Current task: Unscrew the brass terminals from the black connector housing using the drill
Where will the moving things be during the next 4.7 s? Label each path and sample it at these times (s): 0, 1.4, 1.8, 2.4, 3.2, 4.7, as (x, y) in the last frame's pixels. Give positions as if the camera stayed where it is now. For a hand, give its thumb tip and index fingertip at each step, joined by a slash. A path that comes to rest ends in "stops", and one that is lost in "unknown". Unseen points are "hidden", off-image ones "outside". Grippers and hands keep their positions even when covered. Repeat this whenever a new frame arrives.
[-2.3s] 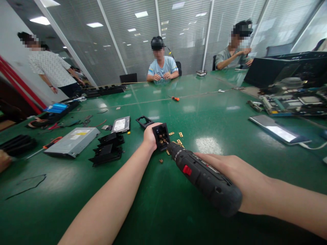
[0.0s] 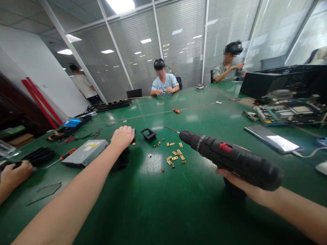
black cordless drill with red switch: hidden (236, 148) (238, 141) (234, 144) (233, 146) (224, 143)
black connector housing: hidden (118, 145) (119, 139) (135, 144) (158, 150) (165, 154)
left hand: (134, 134)/(132, 133) (112, 133)/(121, 138) (125, 135)/(122, 135) unknown

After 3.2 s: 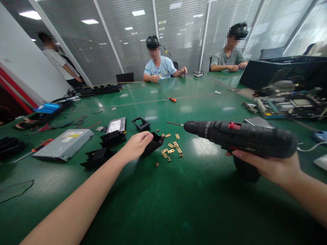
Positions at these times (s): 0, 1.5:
black cordless drill with red switch: (240, 140) (231, 137)
black connector housing: (152, 144) (160, 148)
left hand: (156, 136)/(153, 143) (152, 136)/(157, 136)
right hand: (232, 152)/(231, 139) (226, 147)/(228, 142)

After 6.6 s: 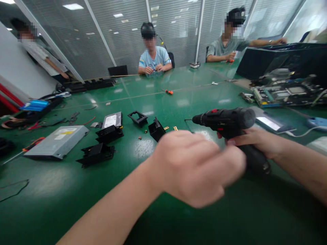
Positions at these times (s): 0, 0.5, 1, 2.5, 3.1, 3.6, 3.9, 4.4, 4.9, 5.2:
black cordless drill with red switch: (229, 125) (227, 125) (240, 118) (216, 176) hidden hidden hidden (216, 174) (213, 165) (205, 157)
left hand: (218, 169)/(229, 166) (155, 124)/(148, 115) (159, 125)/(151, 119) (143, 115)/(153, 118) (150, 118)/(159, 123) (153, 118)/(161, 121) (150, 119)/(161, 121) (152, 118)/(160, 121) (155, 117)/(163, 121) (153, 121)/(157, 120)
right hand: (227, 143)/(221, 136) (228, 144)/(220, 137) (225, 134)/(223, 124) (211, 170)/(196, 147) unknown

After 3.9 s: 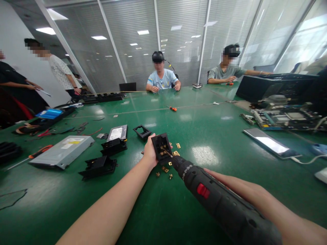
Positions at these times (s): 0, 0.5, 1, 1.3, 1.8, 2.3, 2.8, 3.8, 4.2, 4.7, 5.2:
black cordless drill with red switch: hidden (222, 201) (218, 190) (210, 180) (200, 164) (199, 167) (197, 166) (196, 175) (195, 175) stops
black connector housing: (162, 148) (164, 148) (165, 148) (161, 149) (154, 146) stops
left hand: (155, 134)/(166, 138) (157, 134)/(164, 137) (160, 134)/(167, 138) (158, 136)/(162, 136) (150, 135)/(155, 133) (149, 132)/(156, 134) (141, 128)/(151, 132) (155, 132)/(155, 134) stops

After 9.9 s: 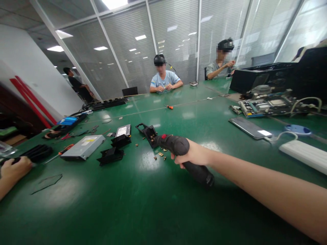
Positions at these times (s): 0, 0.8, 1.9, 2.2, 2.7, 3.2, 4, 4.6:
black cordless drill with red switch: (178, 148) (176, 149) (178, 161) (185, 152) (187, 147) (189, 145) (190, 138) (185, 150)
black connector housing: (151, 136) (151, 136) (152, 143) (153, 142) (153, 142) (152, 144) (154, 140) (153, 140)
right hand: (175, 165)/(170, 154) (172, 166)/(169, 155) (172, 183)/(167, 166) (179, 167)/(172, 152) (183, 161)/(176, 151) (184, 157)/(176, 146) (187, 153)/(185, 152) (185, 173)/(179, 163)

